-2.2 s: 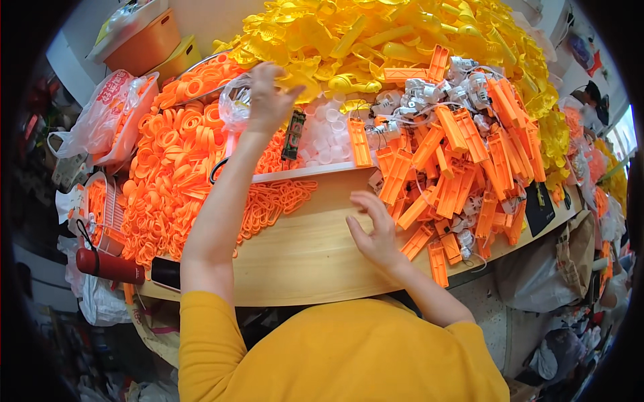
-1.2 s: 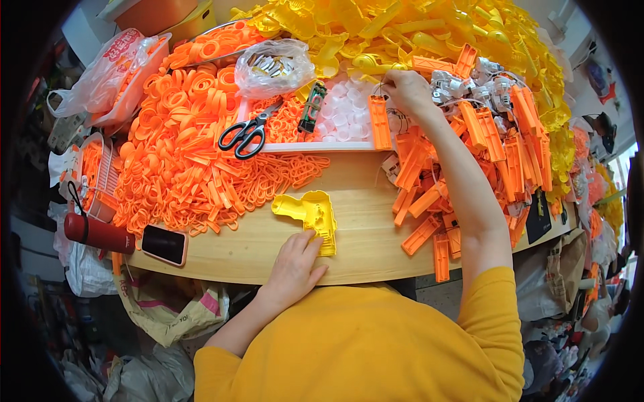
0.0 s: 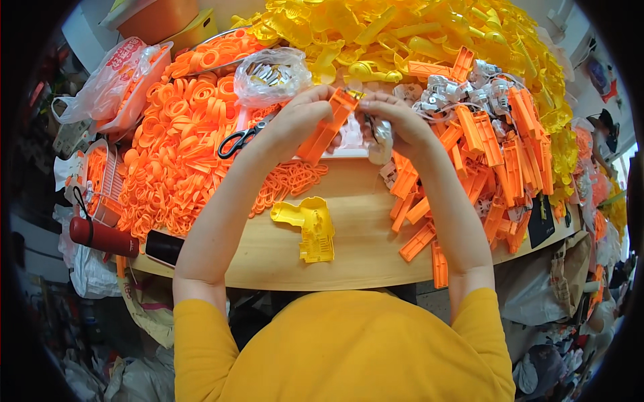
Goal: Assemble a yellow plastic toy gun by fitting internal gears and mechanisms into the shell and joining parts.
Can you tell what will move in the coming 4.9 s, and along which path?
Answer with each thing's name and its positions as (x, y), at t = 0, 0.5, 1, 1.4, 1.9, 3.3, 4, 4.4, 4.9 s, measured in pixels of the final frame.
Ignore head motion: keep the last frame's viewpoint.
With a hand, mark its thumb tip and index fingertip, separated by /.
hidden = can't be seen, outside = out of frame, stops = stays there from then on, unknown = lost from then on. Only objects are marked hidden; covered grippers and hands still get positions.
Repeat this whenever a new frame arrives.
orange battery holder: (327, 127) (310, 200) (275, 234) (287, 231) (287, 232) (270, 255) stops
white motor mechanism with tube: (379, 141) (353, 218) (357, 203) (335, 209) (337, 214) (326, 216) (330, 213) (332, 213) (347, 208)
left hand: (332, 116)/(347, 104) (345, 171)/(346, 180) (301, 214)/(300, 213) (309, 227)/(301, 209) (312, 215)/(309, 204) (304, 233)/(299, 227) (305, 229)/(296, 224) (298, 229)/(289, 229) (284, 196)/(272, 177)
right hand: (364, 100)/(359, 105) (373, 213)/(341, 176) (347, 207)/(345, 189) (326, 215)/(324, 197) (332, 216)/(326, 201) (315, 225)/(321, 209) (319, 222)/(326, 204) (318, 222)/(327, 207) (331, 203)/(336, 206)

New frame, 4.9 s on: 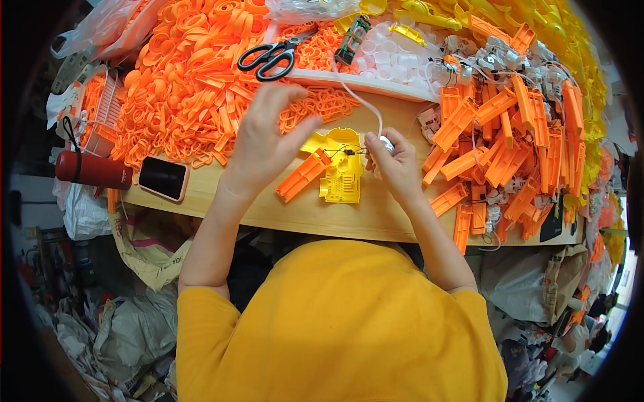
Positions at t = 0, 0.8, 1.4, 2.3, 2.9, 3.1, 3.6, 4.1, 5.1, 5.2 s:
yellow toy gun shell half: (340, 161) (340, 161) (340, 161) (340, 161) (340, 161) (340, 161) (340, 161) (340, 161) (380, 167) (373, 166)
orange battery holder: (303, 175) (312, 188) (323, 197) (285, 179) (287, 191) (288, 194) (289, 202) (280, 189) (300, 214) (297, 210)
white motor mechanism with tube: (380, 149) (380, 164) (385, 172) (389, 177) (379, 166) (375, 163) (367, 154) (371, 161) (358, 147) (352, 139)
left hand: (316, 121)/(304, 96) (341, 169)/(336, 175) (334, 167)/(344, 184) (351, 164)/(362, 152) (333, 132)/(334, 128) (324, 116)/(321, 112) (339, 170)/(336, 166) (344, 177)/(341, 172) (353, 161)/(357, 134) (352, 151)/(347, 129)
right hand: (364, 139)/(367, 145) (381, 130)/(368, 139) (383, 134)/(375, 142) (373, 154)/(378, 154) (341, 104)/(345, 100) (311, 83)/(315, 77) (363, 141)/(358, 134) (377, 156)/(369, 140) (361, 190)/(395, 134) (365, 198)/(389, 145)

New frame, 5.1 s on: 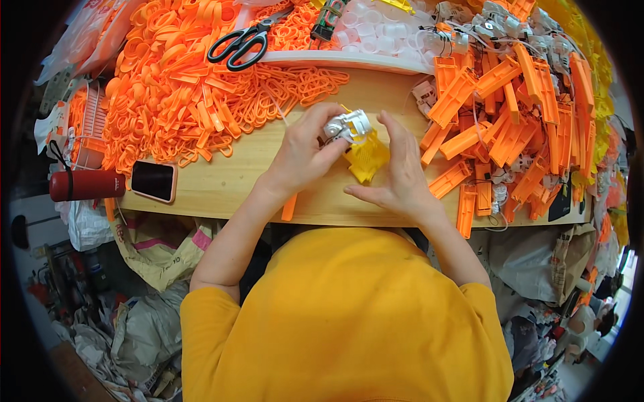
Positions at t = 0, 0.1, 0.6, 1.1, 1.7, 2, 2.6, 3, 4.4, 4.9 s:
yellow toy gun shell half: (364, 153) (359, 150) (352, 145) (340, 177) (352, 150) (355, 151) (356, 153) (369, 142) (313, 122) (320, 122)
orange battery holder: (290, 204) (286, 200) (300, 185) (290, 192) (299, 191) (303, 195) (307, 195) (320, 193) (258, 148) (258, 148)
white motor mechanism with tube: (347, 128) (340, 120) (315, 104) (342, 112) (340, 119) (338, 128) (338, 127) (345, 133) stops
left hand: (342, 144)/(344, 114) (340, 133)/(333, 110) (329, 125)/(314, 93) (348, 127)/(345, 97) (338, 139)/(332, 106) (338, 144)/(333, 112) (341, 145)/(337, 114) (345, 152)/(341, 116) (335, 157)/(336, 146) (323, 134)/(320, 133)
right hand: (354, 174)/(386, 111) (360, 182)/(381, 124) (340, 149)/(372, 110) (333, 156)/(344, 106) (341, 149)/(363, 99) (340, 156)/(365, 98) (339, 157)/(361, 102) (327, 140)/(357, 115) (348, 141)/(353, 132) (349, 142)/(356, 129)

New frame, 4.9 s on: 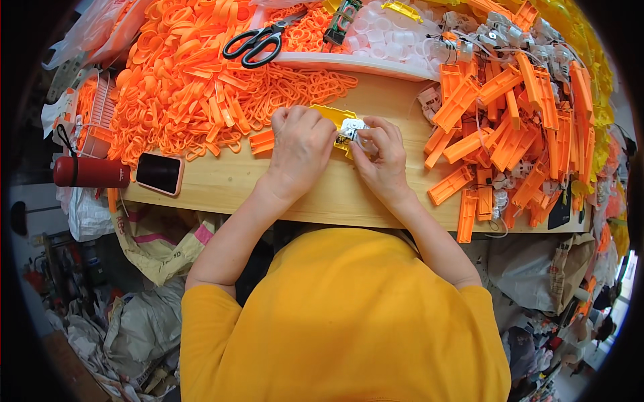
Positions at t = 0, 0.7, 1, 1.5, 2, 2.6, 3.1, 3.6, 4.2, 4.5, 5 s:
yellow toy gun shell half: (332, 119) (323, 131) (325, 130) (335, 120) (338, 119) (326, 128) (327, 136) (326, 135) (325, 135) (316, 133) (317, 136)
orange battery holder: (265, 142) (265, 142) (265, 142) (265, 142) (265, 142) (308, 132) (320, 126) (324, 132) (320, 154) stops
left hand: (331, 135)/(328, 133) (351, 175)/(350, 169) (353, 182)/(352, 175) (335, 140)/(332, 137) (336, 131)/(335, 129) (325, 135)/(315, 115) (320, 134)/(318, 111) (327, 140)/(326, 114) (320, 135)/(321, 107) (306, 40)/(304, 35) (329, 22)/(314, 21)

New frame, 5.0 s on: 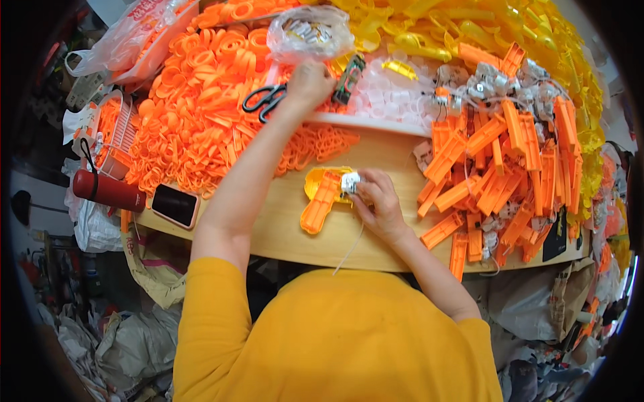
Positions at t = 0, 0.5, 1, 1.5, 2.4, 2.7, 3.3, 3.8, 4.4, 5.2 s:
yellow toy gun shell half: (322, 185) (336, 185) (323, 177) (331, 172) (332, 180) (334, 181) (335, 187) (335, 185) (334, 180) (332, 165)
orange battery holder: (321, 203) (321, 203) (321, 203) (321, 203) (321, 203) (343, 201) (344, 202) (345, 202) (341, 199) (328, 182)
white motor mechanism with tube: (351, 183) (351, 180) (352, 180) (352, 181) (365, 168) (366, 168) (366, 168) (367, 167) (364, 167) (363, 161)
small orange ring trigger: hidden (333, 166) (341, 204) (342, 197) (344, 184) stops
dark green battery tester: (348, 79) (348, 79) (348, 79) (348, 79) (285, 76) (312, 117) (322, 128) (330, 99) (370, 54) (370, 54)
black-handled scissors: (270, 98) (270, 98) (270, 98) (270, 98) (270, 98) (270, 98) (270, 98) (270, 98) (270, 98) (255, 142)
left hand: (336, 77)/(322, 75) (330, 172)/(325, 167) (342, 213)/(339, 208) (348, 198)/(340, 192) (312, 71)/(297, 72) (343, 124)/(316, 119) (353, 141)/(327, 132) (365, 114)/(334, 98) (330, 57)/(319, 52) (256, 169)/(245, 144)
right hand: (355, 195)/(362, 184) (356, 193)/(362, 182) (355, 194)/(362, 183) (356, 194)/(362, 183) (361, 195)/(368, 188) (354, 206)/(364, 202) (358, 206)/(365, 204) (359, 205)/(367, 203) (350, 203)/(362, 202) (358, 222)/(368, 218)

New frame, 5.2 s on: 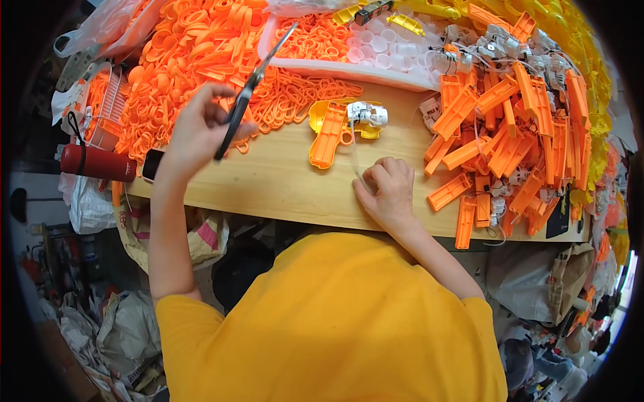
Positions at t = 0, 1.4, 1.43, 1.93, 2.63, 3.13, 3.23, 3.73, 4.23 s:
black-handled scissors: (249, 88) (282, 124) (277, 111) (288, 49) (265, 55) stops
small yellow curved cover: (404, 23) (404, 23) (404, 23) (404, 23) (398, 24) (414, 16) (408, 20) (401, 36) (466, 54)
small yellow curved cover: (346, 15) (346, 15) (346, 15) (346, 15) (349, 16) outside (393, 1) (404, 34) (459, 55)
left hand: (250, 122)/(238, 97) (281, 165)/(279, 134) (280, 142)/(275, 114) (284, 54)/(281, 45) (347, 24)/(346, 8) (392, 7)/outside (398, 12)/outside (395, 51)/(407, 17) (429, 79)/(450, 34)
right hand: (360, 183)/(371, 178) (381, 206)/(387, 205) (386, 212)/(392, 210) (437, 276)/(434, 263) (406, 32)/(405, 21) (416, 16)/(410, 14) (411, 15)/(403, 13) (397, 28)/(391, 33) (464, 53)/(459, 47)

